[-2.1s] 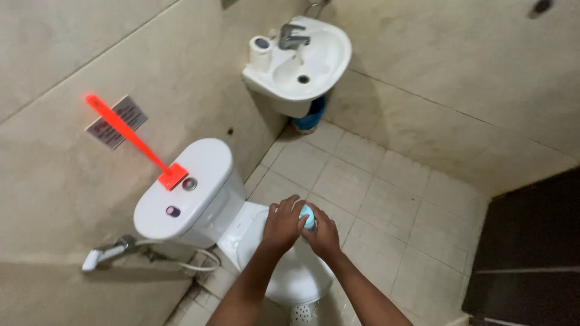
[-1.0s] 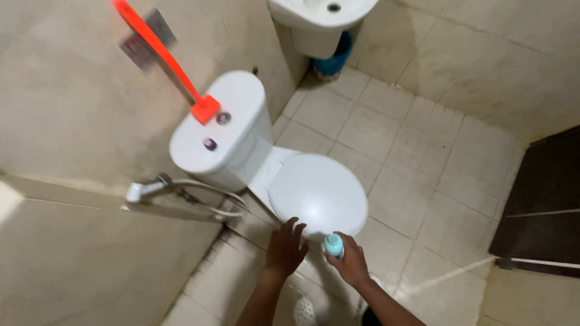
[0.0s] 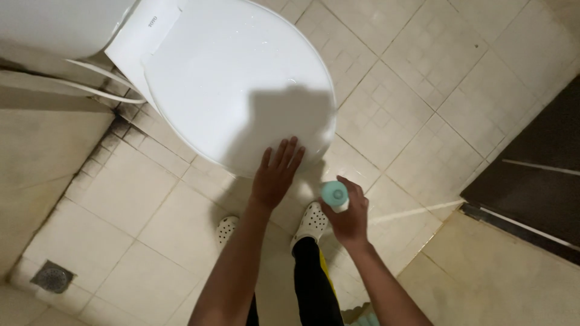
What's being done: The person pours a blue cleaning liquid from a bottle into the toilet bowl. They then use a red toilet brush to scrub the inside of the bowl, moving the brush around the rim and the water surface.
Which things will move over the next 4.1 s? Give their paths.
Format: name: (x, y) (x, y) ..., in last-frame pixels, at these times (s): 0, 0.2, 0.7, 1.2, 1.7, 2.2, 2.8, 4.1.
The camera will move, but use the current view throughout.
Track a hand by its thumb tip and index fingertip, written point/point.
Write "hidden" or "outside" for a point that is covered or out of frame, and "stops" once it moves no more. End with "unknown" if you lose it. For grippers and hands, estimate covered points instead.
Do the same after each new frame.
light blue cleaner bottle with purple label: (334, 196) (336, 192) (348, 185) (319, 198) (311, 213) (288, 214) (172, 182) (277, 190)
white toilet lid and seat: (240, 86) (240, 86) (240, 86) (241, 100) (235, 119) (183, 138) (96, 110) (60, 50)
left hand: (291, 166)/(300, 146) (295, 168)/(304, 147) (301, 165)/(311, 147) (298, 178)/(320, 161) (293, 202)/(309, 189) (252, 209)/(262, 189) (125, 161)/(110, 132) (233, 176)/(238, 160)
right hand: (320, 203)/(336, 180) (321, 199)/(339, 175) (336, 191)/(354, 167) (307, 200)/(328, 182) (295, 208)/(317, 195) (269, 207)/(295, 195) (155, 188)/(167, 157) (260, 187)/(282, 174)

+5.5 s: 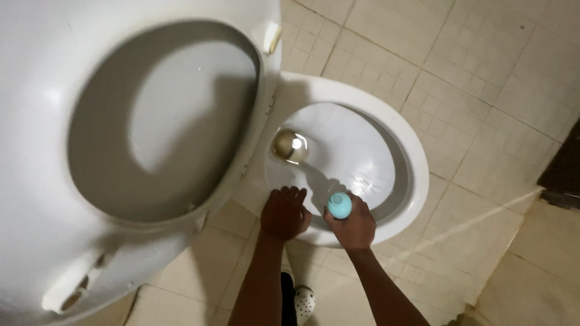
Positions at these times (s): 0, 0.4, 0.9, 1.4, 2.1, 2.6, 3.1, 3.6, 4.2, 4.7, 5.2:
light blue cleaner bottle with purple label: (339, 207) (341, 209) (342, 207) (346, 206) (348, 202) (353, 202) (362, 207) (378, 190) (358, 189) (367, 179) (358, 146)
left hand: (302, 209)/(302, 191) (304, 212)/(305, 194) (307, 210)/(308, 197) (317, 211)/(312, 197) (315, 206)/(311, 199) (314, 207)/(310, 199) (314, 204)/(311, 198) (311, 208)/(309, 201) stops
right hand: (327, 209)/(349, 192) (328, 212)/(347, 199) (329, 211)/(348, 203) (332, 217)/(348, 202) (334, 207)/(353, 195) (336, 206)/(358, 194) (346, 207)/(361, 197) (374, 182)/(380, 178) (344, 199)/(359, 175) (360, 189)/(367, 183) (349, 153)/(365, 147)

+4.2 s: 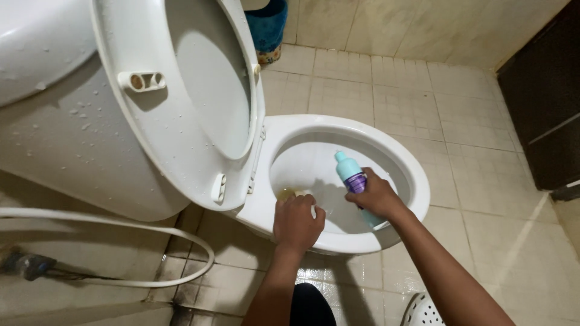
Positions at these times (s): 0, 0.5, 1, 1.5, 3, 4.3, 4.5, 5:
light blue cleaner bottle with purple label: (359, 187) (366, 183) (348, 160) (316, 152) (354, 173) (350, 218) (359, 218) (372, 218)
left hand: (317, 207)/(312, 207) (313, 204)/(309, 205) (313, 207)/(310, 207) (306, 207)/(302, 200) (306, 214)/(288, 184) (299, 205)/(279, 191) (304, 206)/(276, 190) (304, 209)/(277, 192)
right hand: (348, 199)/(356, 177) (363, 194)/(368, 190) (341, 168)/(356, 161) (314, 163)/(325, 151) (346, 184)/(358, 174) (357, 219)/(334, 210) (369, 222)/(343, 215) (381, 222)/(354, 216)

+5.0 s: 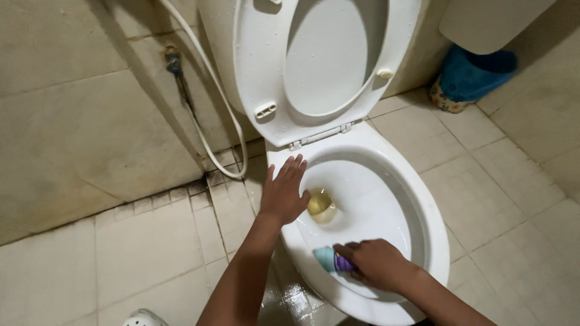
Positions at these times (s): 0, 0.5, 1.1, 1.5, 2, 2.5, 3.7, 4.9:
light blue cleaner bottle with purple label: (346, 263) (325, 232) (324, 217) (339, 250) (324, 192) (317, 207) (354, 182) (333, 181)
left hand: (307, 193)/(303, 160) (305, 192)/(303, 161) (303, 189)/(304, 162) (304, 188)/(304, 161) (302, 186)/(303, 162) (303, 186)/(303, 161) (303, 188)/(302, 161) (298, 184)/(298, 159)
right hand: (349, 275)/(336, 245) (327, 245)/(321, 220) (323, 230)/(318, 208) (339, 263)/(329, 237) (322, 204)/(326, 188) (321, 219)/(323, 200) (348, 193)/(361, 180) (331, 191)/(341, 178)

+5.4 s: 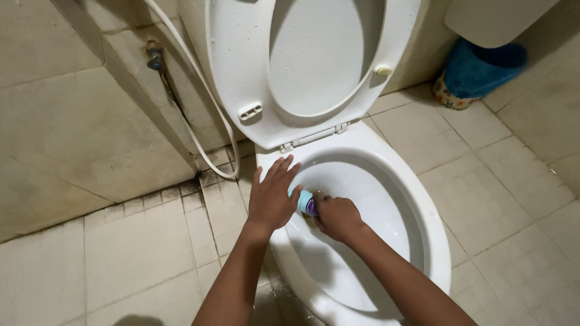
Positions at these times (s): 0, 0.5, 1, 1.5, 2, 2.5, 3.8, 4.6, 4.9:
light blue cleaner bottle with purple label: (314, 207) (328, 241) (364, 251) (362, 224) (382, 234) (361, 236) (358, 249) (362, 263) (372, 260)
left hand: (300, 187)/(299, 164) (302, 188)/(300, 163) (304, 188)/(300, 162) (306, 188)/(305, 163) (352, 258)/(368, 214) (350, 262)/(358, 201) (348, 264)/(379, 230) (350, 271)/(389, 260) (357, 269)/(396, 258)
right hand: (320, 219)/(321, 201) (336, 251)/(326, 228) (373, 270)/(353, 244) (343, 236)/(367, 212) (365, 229)/(393, 225) (347, 236)/(373, 222) (447, 245)/(461, 238) (479, 248)/(468, 238) (486, 248)/(472, 242)

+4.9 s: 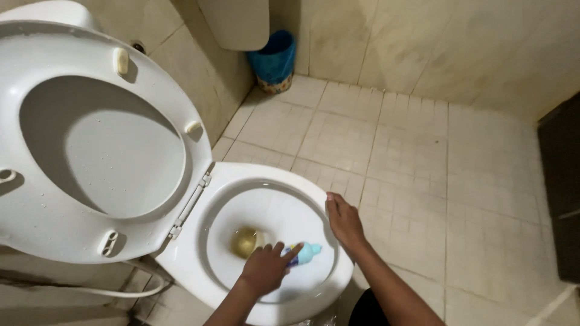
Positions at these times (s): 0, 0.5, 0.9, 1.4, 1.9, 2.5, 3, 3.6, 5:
light blue cleaner bottle with purple label: (290, 258) (285, 224) (284, 245) (290, 237) (280, 270) (291, 232) (279, 239) (284, 227) (294, 253)
left hand: (287, 271)/(301, 243) (286, 238)/(297, 210) (282, 258)/(297, 231) (287, 249)/(306, 226) (272, 283)/(298, 259) (290, 247)/(305, 219) (280, 252)/(287, 223) (287, 238)/(289, 210) (295, 268)/(300, 235)
right hand: (329, 197)/(327, 196) (329, 201)/(326, 188) (323, 206)/(318, 188) (325, 206)/(317, 188) (324, 206)/(318, 187) (324, 206)/(318, 187) (327, 207)/(321, 188) (326, 209)/(321, 190) (323, 203)/(319, 183)

